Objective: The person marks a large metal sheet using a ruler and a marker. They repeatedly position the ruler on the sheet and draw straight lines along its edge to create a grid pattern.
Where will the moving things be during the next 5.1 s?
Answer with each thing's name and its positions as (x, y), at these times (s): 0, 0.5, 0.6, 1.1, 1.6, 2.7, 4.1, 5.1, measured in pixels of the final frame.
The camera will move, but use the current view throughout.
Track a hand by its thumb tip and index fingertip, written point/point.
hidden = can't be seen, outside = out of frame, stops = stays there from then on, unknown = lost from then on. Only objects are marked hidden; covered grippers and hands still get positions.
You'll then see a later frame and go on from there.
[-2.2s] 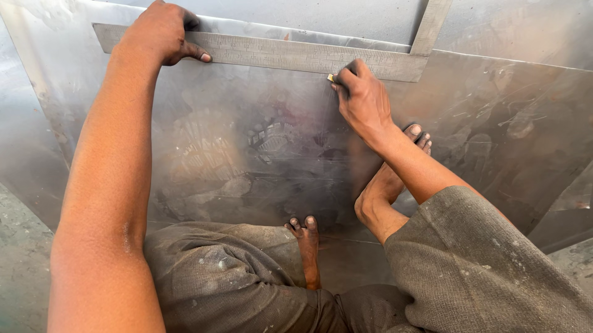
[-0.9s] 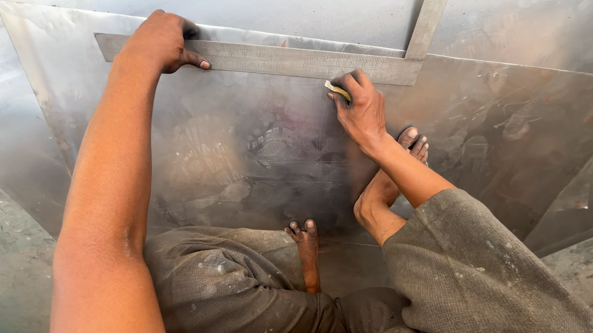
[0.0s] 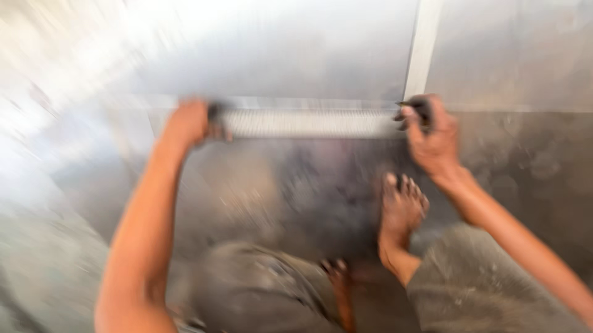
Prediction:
L-shaped steel square ruler: (301, 124) (232, 123) (238, 122) (237, 122) (236, 123) (236, 116) (237, 116) (244, 120)
small yellow marker with white tip: (408, 106) (387, 40) (350, 64) (309, 145) hidden (135, 129) (137, 130) hidden
left hand: (229, 135)/(214, 108) (167, 139)/(151, 114) (173, 135)/(158, 110) (180, 134)/(170, 107) (189, 134)/(178, 99) (193, 102)/(191, 97) (193, 101)/(192, 95) (199, 133)/(190, 109)
right hand: (408, 106)/(411, 104) (402, 41)/(404, 33) (367, 66)/(365, 58) (309, 147)/(312, 148) (313, 149)/(324, 138) (133, 132)/(128, 125) (135, 132)/(133, 127) (298, 142)/(289, 123)

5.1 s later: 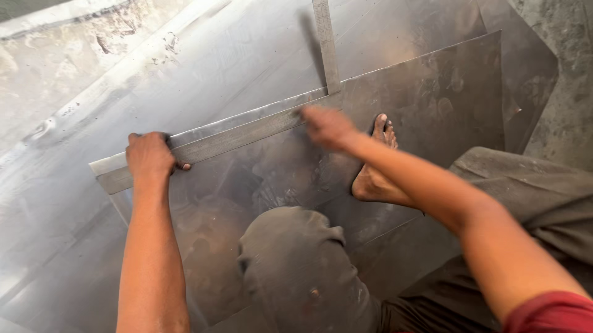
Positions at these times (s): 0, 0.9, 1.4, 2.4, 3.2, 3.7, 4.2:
L-shaped steel square ruler: (232, 139) (234, 124) stops
small yellow marker with white tip: hidden (216, 178) (131, 190) (119, 186) (130, 187) (118, 187) (125, 188)
left hand: (189, 168)/(169, 149) (177, 146)/(175, 134) (171, 130)/(173, 126) (180, 137)/(176, 129) stops
right hand: (306, 123)/(292, 110) (222, 179)/(215, 174) (126, 197)/(120, 188) (122, 187)/(121, 183) (121, 193)/(121, 184) (115, 190)/(115, 184) (115, 193)/(114, 184)

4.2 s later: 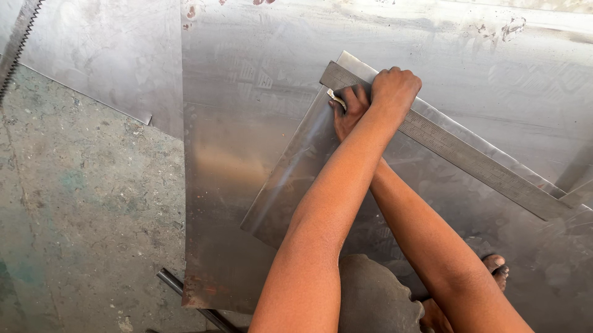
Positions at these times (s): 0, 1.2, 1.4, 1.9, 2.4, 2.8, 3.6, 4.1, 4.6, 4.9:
L-shaped steel square ruler: (441, 142) (446, 143) (447, 142) (444, 139) (445, 140) (441, 139) (442, 140) (437, 140) (408, 143) (431, 144)
small yellow marker with white tip: (337, 99) (409, 205) (405, 210) (409, 207) (410, 207) (410, 206) (416, 202) outside (547, 240) (543, 213)
left hand: (398, 98)/(402, 96) (402, 92)/(407, 89) (406, 95)/(410, 87) (400, 99)/(409, 88) (400, 97)/(409, 88) (396, 98)/(404, 91) (399, 95)/(407, 92) (385, 98)/(393, 92) (357, 128)/(364, 94) (374, 89)/(366, 86)
right hand: (329, 94)/(335, 88) (408, 205)/(413, 200) (406, 210)/(409, 204) (410, 210)/(412, 204) (410, 209)/(412, 204) (410, 208)/(412, 204) (417, 206)/(419, 200) outside (540, 241)/(548, 234) (531, 207)/(538, 205)

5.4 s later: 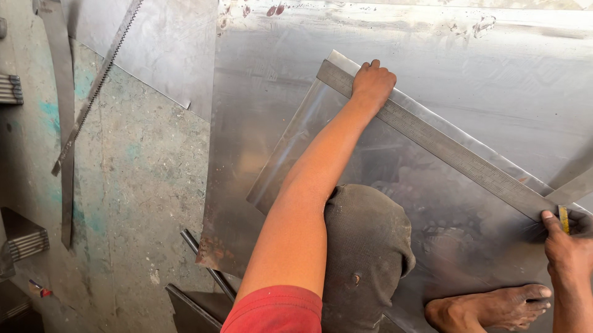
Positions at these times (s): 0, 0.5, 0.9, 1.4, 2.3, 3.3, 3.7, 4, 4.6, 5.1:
L-shaped steel square ruler: (432, 141) (431, 141) (431, 139) (429, 141) (389, 136) (389, 133) (392, 132) (443, 153) stops
small yellow marker with white tip: (563, 218) (564, 220) (572, 222) (546, 246) (529, 237) (525, 235) (454, 253) (588, 254) (591, 251) outside
left hand: (385, 85)/(385, 89) (386, 86)/(387, 89) (384, 87)/(385, 89) (379, 97)/(382, 87) (335, 118)/(342, 88) (335, 115)/(342, 85) (345, 114)/(350, 84) (374, 131)/(388, 101) (378, 135)/(389, 104) (379, 134)/(389, 102)
right hand: (543, 202)/(557, 204) (543, 205)/(558, 209) (556, 210)/(570, 210) (531, 239)/(549, 240) (521, 234)/(530, 233) (518, 233)/(527, 230) (454, 254)/(453, 249) (574, 241)/(587, 244) (566, 237)/(584, 238) (572, 237)/(588, 238)

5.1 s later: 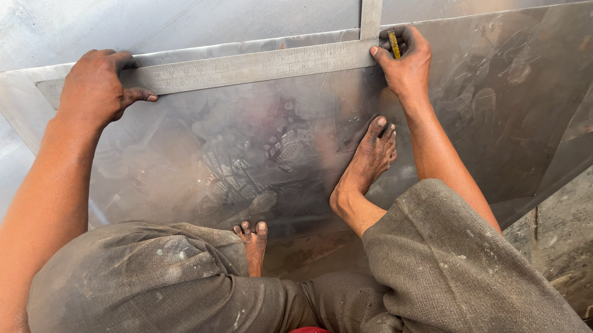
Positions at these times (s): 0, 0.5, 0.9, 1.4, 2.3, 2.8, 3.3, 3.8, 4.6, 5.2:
small yellow marker with white tip: (394, 44) (395, 43) (395, 44) (395, 41) (398, 43) (398, 43) (404, 41) (351, 81) stops
right hand: (375, 49)/(384, 38) (375, 49)/(384, 38) (376, 49)/(385, 39) (376, 47)/(385, 36) (377, 49)/(387, 38) (378, 48)/(387, 38) (399, 39)/(401, 29) (344, 84)/(348, 75) stops

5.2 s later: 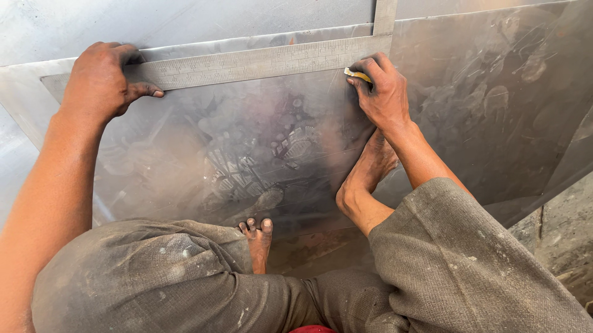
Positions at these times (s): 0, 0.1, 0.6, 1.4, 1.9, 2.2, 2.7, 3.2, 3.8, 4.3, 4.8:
right hand: (349, 78)/(355, 69) (349, 78)/(355, 68) (352, 75)/(354, 74) (350, 74)/(358, 63) (345, 81)/(350, 72) (347, 77)/(351, 75) (346, 85)/(352, 75) (346, 81)/(350, 72) (352, 98)/(358, 98) (348, 84)/(354, 73) (347, 80)/(353, 69)

